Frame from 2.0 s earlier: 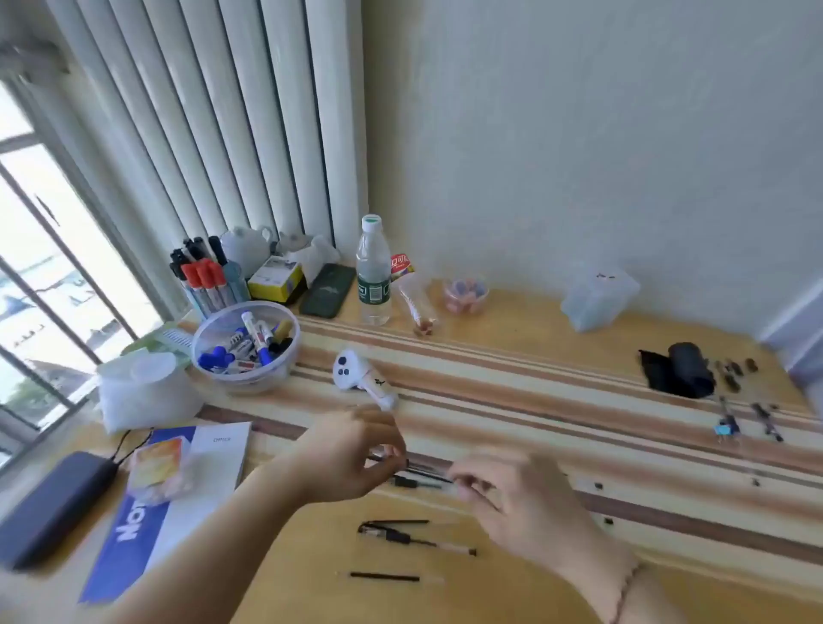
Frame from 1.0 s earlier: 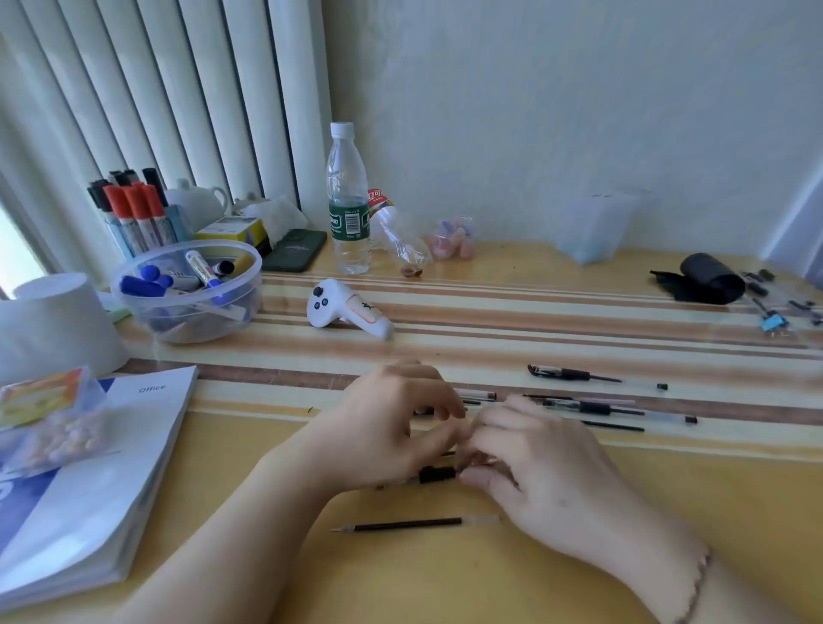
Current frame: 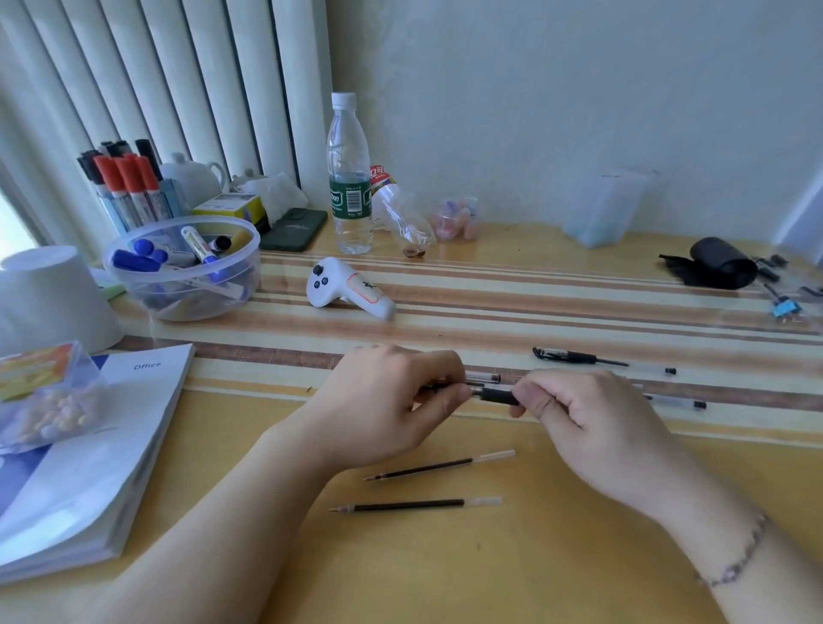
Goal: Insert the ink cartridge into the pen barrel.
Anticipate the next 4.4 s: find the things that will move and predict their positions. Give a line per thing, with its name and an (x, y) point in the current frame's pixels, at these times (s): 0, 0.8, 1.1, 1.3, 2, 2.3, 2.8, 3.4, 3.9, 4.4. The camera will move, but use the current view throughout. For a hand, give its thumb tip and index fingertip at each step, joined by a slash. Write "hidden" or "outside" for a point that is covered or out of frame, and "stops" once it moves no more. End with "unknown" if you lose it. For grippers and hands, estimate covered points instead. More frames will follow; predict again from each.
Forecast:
clear pen barrel with black grip: (514, 398) (522, 395) (537, 380) (624, 343) (528, 451) (520, 457) (554, 428) (590, 382) (598, 370) (606, 352)
clear pen cap with black clip: (440, 386) (422, 378) (388, 348) (368, 333) (389, 356) (390, 357) (386, 353) (388, 351) (390, 349) (400, 368)
black ink cartridge: (417, 504) (417, 504) (417, 504) (417, 504) (417, 504) (417, 504) (454, 437) (500, 369) (498, 365) (495, 373)
black ink cartridge: hidden hidden (461, 367) (463, 340) (481, 479) stops
left hand: (467, 385)/(452, 392) (469, 376)/(454, 398) (423, 360)/(424, 377) (410, 336)/(410, 351) (435, 356)/(430, 373) (437, 359)/(430, 377) (435, 356)/(434, 367) (420, 352)/(435, 358) (442, 355)/(440, 359) (443, 380)/(442, 389)
right hand: (517, 384)/(514, 426) (499, 411)/(515, 391) (521, 399)/(525, 383) (569, 352)/(577, 360) (500, 494)/(499, 474) (494, 507)/(478, 467) (521, 448)/(527, 448) (561, 389)/(571, 396) (567, 378)/(579, 384) (571, 347)/(581, 381)

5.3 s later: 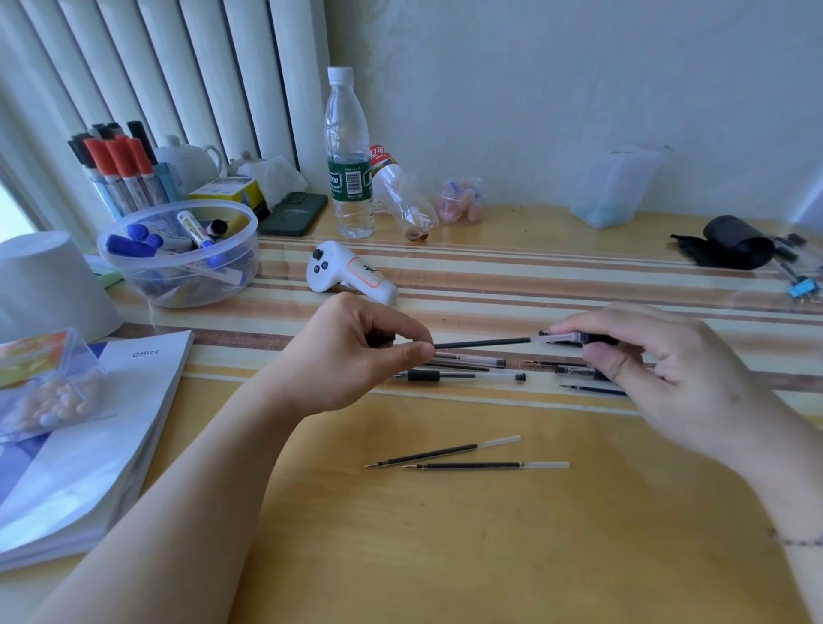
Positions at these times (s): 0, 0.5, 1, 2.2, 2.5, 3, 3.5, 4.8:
clear pen barrel with black grip: (598, 340) (578, 368) (577, 373) (598, 358) (592, 357) (532, 407) (520, 393) (492, 484)
clear pen cap with black clip: (381, 338) (396, 366) (401, 369) (402, 359) (404, 361) (447, 386) (448, 377) (407, 316)
black ink cartridge: (489, 342) (474, 369) (477, 370) (482, 356) (483, 355) (486, 400) hidden hidden
left hand: (430, 347)/(430, 360) (428, 369)/(431, 369) (423, 366)/(429, 365) (426, 359)/(436, 357) (427, 362)/(438, 363) (489, 400)/(476, 390) (491, 388)/(473, 380) (423, 329)/(427, 298)
right hand: (587, 345)/(552, 329) (578, 372)/(541, 365) (574, 378)/(530, 369) (563, 350)/(551, 351) (564, 352)/(541, 343) (511, 432)/(495, 398) (504, 391)/(512, 395) (460, 510)/(476, 482)

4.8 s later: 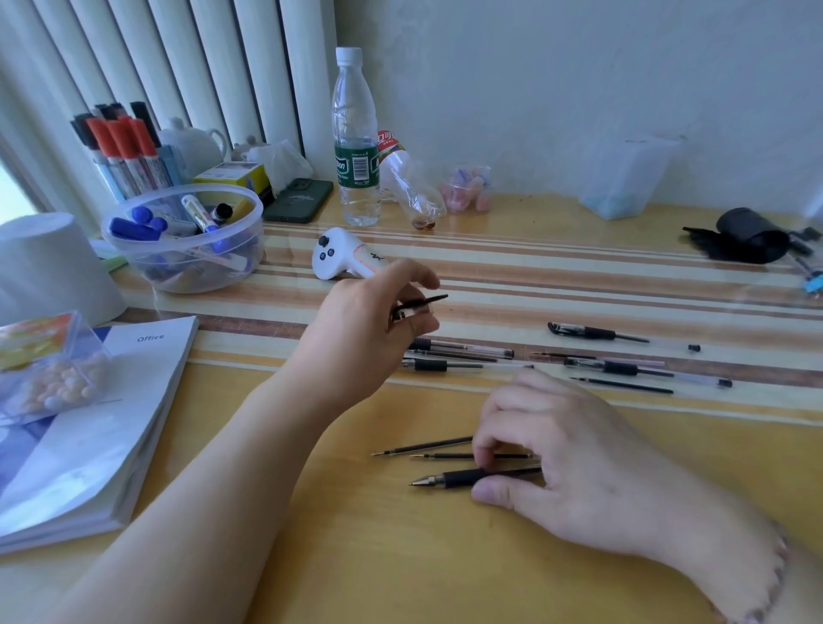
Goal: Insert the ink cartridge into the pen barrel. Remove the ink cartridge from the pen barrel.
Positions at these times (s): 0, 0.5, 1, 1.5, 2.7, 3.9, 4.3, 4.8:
clear pen barrel with black grip: (502, 475) (499, 471) (539, 362) (549, 355) (552, 366) (498, 465) stops
clear pen cap with black clip: (417, 304) (431, 314) (451, 327) (453, 342) (467, 360) (405, 484) stops
black ink cartridge: (445, 443) (445, 443) (445, 443) (445, 443) (445, 443) (445, 443) (447, 431) (555, 323)
clear pen barrel with black grip: (468, 365) (468, 365) (468, 365) (468, 365) (468, 365) (468, 365) (473, 345) (510, 361)
left hand: (432, 318)/(436, 286) (445, 321)/(451, 305) (462, 335)/(474, 326) (473, 348)/(474, 339) (489, 366)/(493, 359) (440, 366)/(442, 354) (435, 341)/(436, 338) (476, 361)/(460, 380)
right hand: (468, 500)/(484, 472) (491, 498)/(492, 469) (541, 373)/(541, 369) (551, 364)/(551, 356) (545, 375)/(537, 362) (476, 466)/(484, 456) (469, 427)/(466, 423) (535, 335)/(536, 362)

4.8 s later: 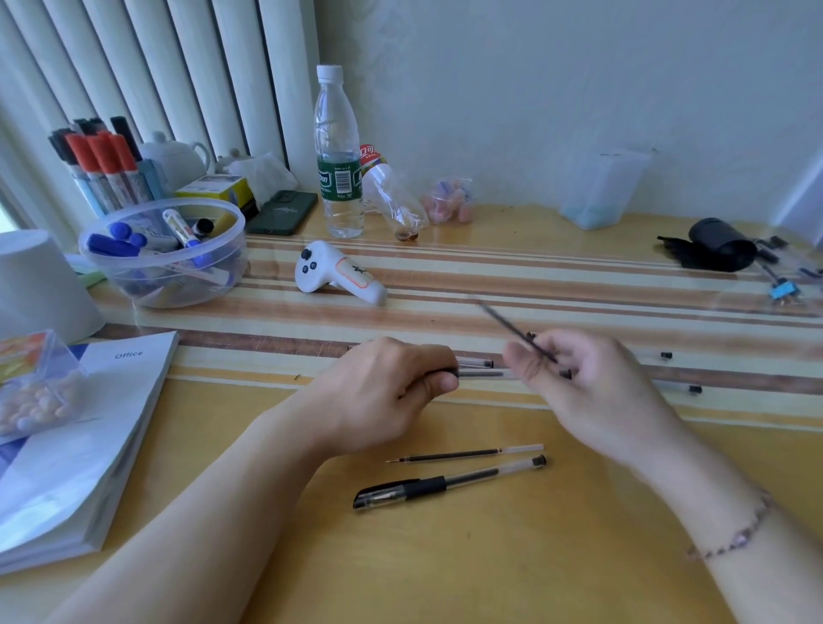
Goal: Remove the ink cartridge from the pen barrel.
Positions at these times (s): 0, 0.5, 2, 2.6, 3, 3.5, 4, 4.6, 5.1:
black ink cartridge: (525, 337) (520, 349) (550, 340) (544, 321) (553, 327) (559, 329) (536, 367) (530, 384) (547, 386)
clear pen barrel with black grip: (485, 373) (485, 384) (505, 372) (488, 360) (485, 353) (487, 352) (502, 402) (499, 427) (506, 440)
clear pen cap with black clip: hidden hidden (417, 365) (396, 340) (392, 337) (371, 322) hidden hidden (356, 330)
black ink cartridge: hidden hidden hidden hidden hidden (428, 336) (422, 332) (445, 416) (445, 416)
left hand: (454, 373)/(438, 393) (453, 379)/(440, 399) (449, 364)/(436, 383) (432, 325)/(416, 371) (426, 323)/(416, 368) (407, 319)/(403, 353) (365, 304)/(356, 336) (346, 284)/(352, 318) (394, 330)/(388, 353)
right hand: (508, 347)/(513, 373) (501, 354)/(562, 399) (532, 353)/(534, 395) (524, 340)/(525, 403) (540, 336)/(521, 384) (533, 352)/(521, 373) (516, 397)/(523, 394) (500, 413)/(509, 415) (527, 430)/(530, 413)

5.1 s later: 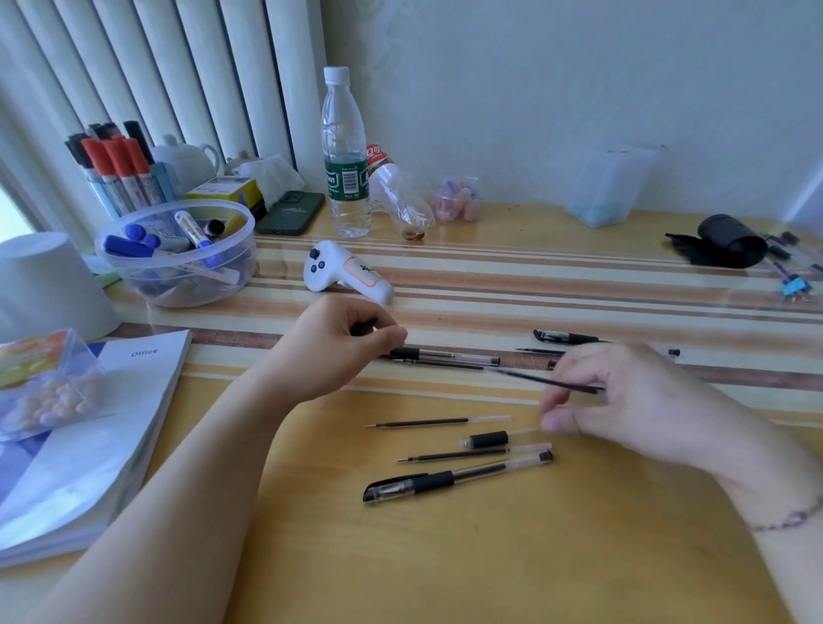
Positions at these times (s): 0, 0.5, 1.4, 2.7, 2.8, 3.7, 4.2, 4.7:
black ink cartridge: (553, 382) (557, 320) (612, 289) (528, 332) (572, 300) hidden hidden hidden
clear pen barrel with black grip: (512, 436) (492, 327) (479, 379) (509, 352) (552, 324) (532, 357) (523, 372) (521, 378)
clear pen cap with black clip: (364, 328) (413, 340) (442, 367) (434, 359) (429, 352) (428, 344) (435, 368) (430, 368)
left hand: (401, 327)/(395, 350) (464, 341)/(475, 331) (483, 367)/(480, 377) (487, 356)/(491, 366) (482, 348)/(488, 353) (479, 341)/(487, 337) (478, 368)/(475, 358) (472, 374)/(469, 358)
right hand: (533, 426)/(536, 409) (526, 351)/(518, 359) (602, 286)/(581, 300) (509, 355)/(500, 343) (552, 323)/(537, 316) (519, 368)/(510, 348) (521, 358)/(515, 376) (509, 385)/(519, 381)

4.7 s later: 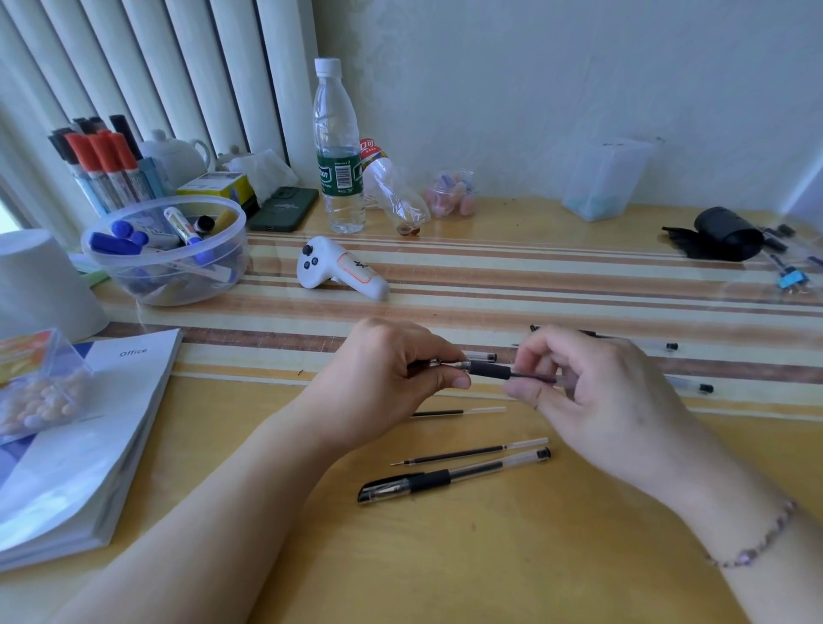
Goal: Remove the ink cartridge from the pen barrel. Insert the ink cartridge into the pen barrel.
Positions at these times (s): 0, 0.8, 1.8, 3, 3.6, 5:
clear pen barrel with black grip: (518, 374) (542, 352) (526, 369) (472, 414) stops
clear pen cap with black clip: (426, 365) (435, 352) (442, 372) hidden hidden hidden
black ink cartridge: (436, 412) (436, 412) (436, 412) (436, 412) (437, 447) (444, 445)
capped black gel pen: hidden hidden hidden (649, 378) (618, 357) (504, 380)
left hand: (469, 371)/(465, 355) (450, 357)/(458, 351) (461, 378)/(474, 368) (432, 365)/(436, 375) (459, 434)/(455, 396) (476, 370)/(461, 390)
right hand: (506, 382)/(516, 378) (530, 363)/(522, 343) (512, 382)/(505, 363) (611, 368)/(609, 366) (612, 352)/(611, 358) (505, 383)/(494, 384)

